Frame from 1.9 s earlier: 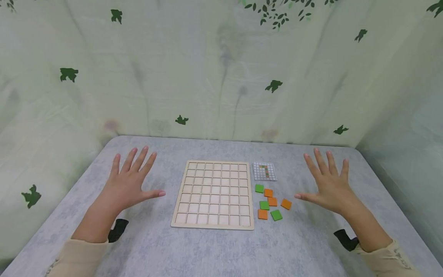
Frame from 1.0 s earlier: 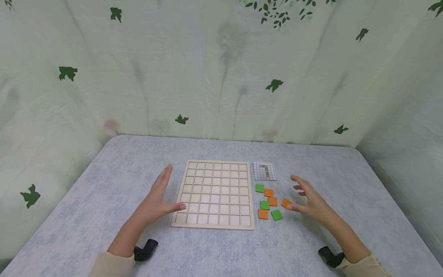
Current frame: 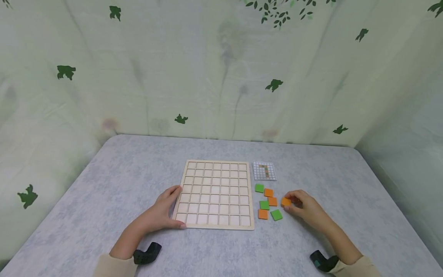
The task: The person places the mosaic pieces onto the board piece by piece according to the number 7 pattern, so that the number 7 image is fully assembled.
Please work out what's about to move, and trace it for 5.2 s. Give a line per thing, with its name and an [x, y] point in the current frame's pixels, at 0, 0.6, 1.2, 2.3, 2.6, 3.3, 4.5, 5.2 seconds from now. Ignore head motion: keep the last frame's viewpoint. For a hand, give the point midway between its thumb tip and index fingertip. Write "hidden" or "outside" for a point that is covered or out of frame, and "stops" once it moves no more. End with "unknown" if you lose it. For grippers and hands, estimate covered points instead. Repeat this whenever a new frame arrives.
orange square tile: [286, 202] [253, 168] [213, 162] [208, 172] stops
green square tile: [260, 188] [260, 188] [260, 188] [260, 188] [260, 188] [260, 188] [235, 166] [218, 171]
right hand: [277, 202] [245, 169] [207, 163] [208, 162] [226, 159] [250, 183] [229, 167] [211, 171]

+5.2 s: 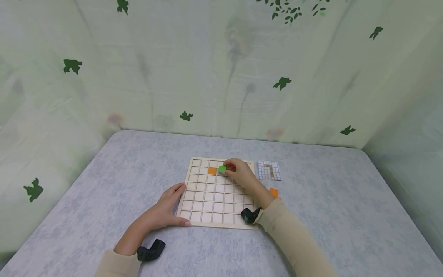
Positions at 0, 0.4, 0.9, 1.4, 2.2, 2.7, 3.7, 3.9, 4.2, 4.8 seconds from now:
orange square tile: [274, 192] [274, 192] [274, 192] [274, 192] [273, 190] [257, 171] [231, 172] stops
right hand: [216, 169] [214, 171] [233, 159] [260, 178] [265, 190] [248, 172] [223, 171] [222, 171] [227, 165] [254, 179]

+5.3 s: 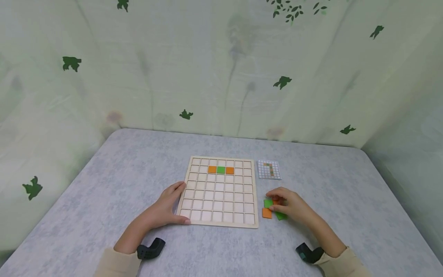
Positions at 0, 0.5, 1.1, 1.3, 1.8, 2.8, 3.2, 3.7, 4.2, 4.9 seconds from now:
green square tile: [269, 203] [268, 204] [253, 179] [242, 170] [232, 172] [229, 178] stops
orange square tile: [278, 202] [278, 202] [278, 202] [278, 202] [278, 202] [278, 202] [278, 202] [278, 202] [277, 200] [260, 186]
right hand: [260, 202] [261, 205] [245, 180] [235, 171] [224, 172] [225, 173] [240, 170] [267, 187] [270, 200] [254, 187]

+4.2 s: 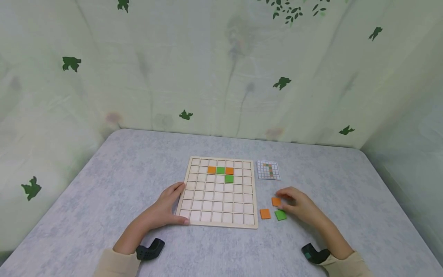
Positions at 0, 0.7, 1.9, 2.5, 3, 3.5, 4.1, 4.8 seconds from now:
orange square tile: [276, 201] [260, 187] [228, 188] stops
green square tile: [280, 215] [280, 215] [280, 215] [280, 215] [280, 215] [280, 214] [274, 202] [232, 193]
right hand: [270, 200] [253, 187] [221, 188] [234, 182] [265, 199] [272, 215] [266, 202] [224, 192]

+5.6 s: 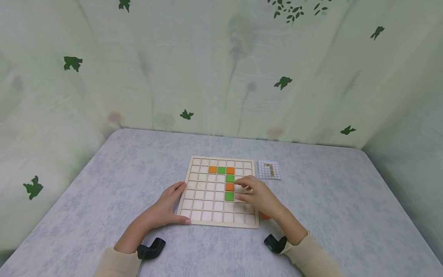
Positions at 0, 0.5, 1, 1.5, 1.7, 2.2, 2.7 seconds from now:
orange square tile: [265, 215] [265, 215] [266, 213] [264, 207] [258, 198] [233, 202] [229, 206]
right hand: [228, 190] [254, 198] [258, 213] [256, 207] [250, 199] [226, 201] [222, 208]

